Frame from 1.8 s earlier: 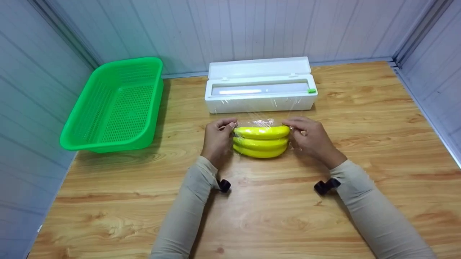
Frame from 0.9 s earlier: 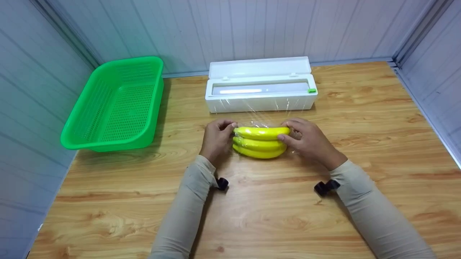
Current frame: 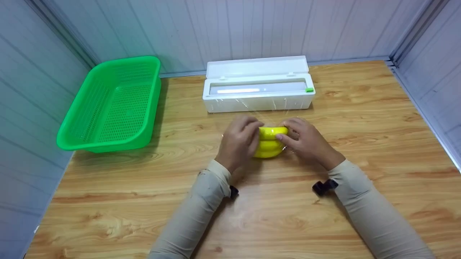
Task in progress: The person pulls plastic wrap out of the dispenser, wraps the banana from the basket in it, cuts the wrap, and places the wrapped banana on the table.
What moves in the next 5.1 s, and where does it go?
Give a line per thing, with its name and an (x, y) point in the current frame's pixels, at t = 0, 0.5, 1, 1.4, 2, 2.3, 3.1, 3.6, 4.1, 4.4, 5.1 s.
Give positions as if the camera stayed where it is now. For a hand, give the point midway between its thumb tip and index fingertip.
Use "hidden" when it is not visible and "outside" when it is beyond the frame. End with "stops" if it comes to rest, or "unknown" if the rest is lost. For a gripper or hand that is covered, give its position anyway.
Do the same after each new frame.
left hand: (257, 125) (272, 133) (276, 135) (275, 139) stops
right hand: (275, 131) (275, 131) (276, 130) (276, 131) (287, 131) (294, 144) (298, 142) (292, 130) (288, 133) stops

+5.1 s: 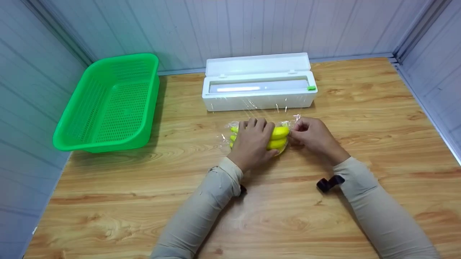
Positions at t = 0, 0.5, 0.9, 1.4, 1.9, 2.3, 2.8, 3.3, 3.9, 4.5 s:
left hand: (273, 138) (272, 138) (272, 138) (272, 138) (272, 137) (273, 138) (275, 132) (276, 124) (279, 122) (284, 119)
right hand: (289, 131) (283, 133) (285, 133) (285, 135) (288, 128) (286, 129) (291, 125) (303, 114) (311, 97) (303, 90)

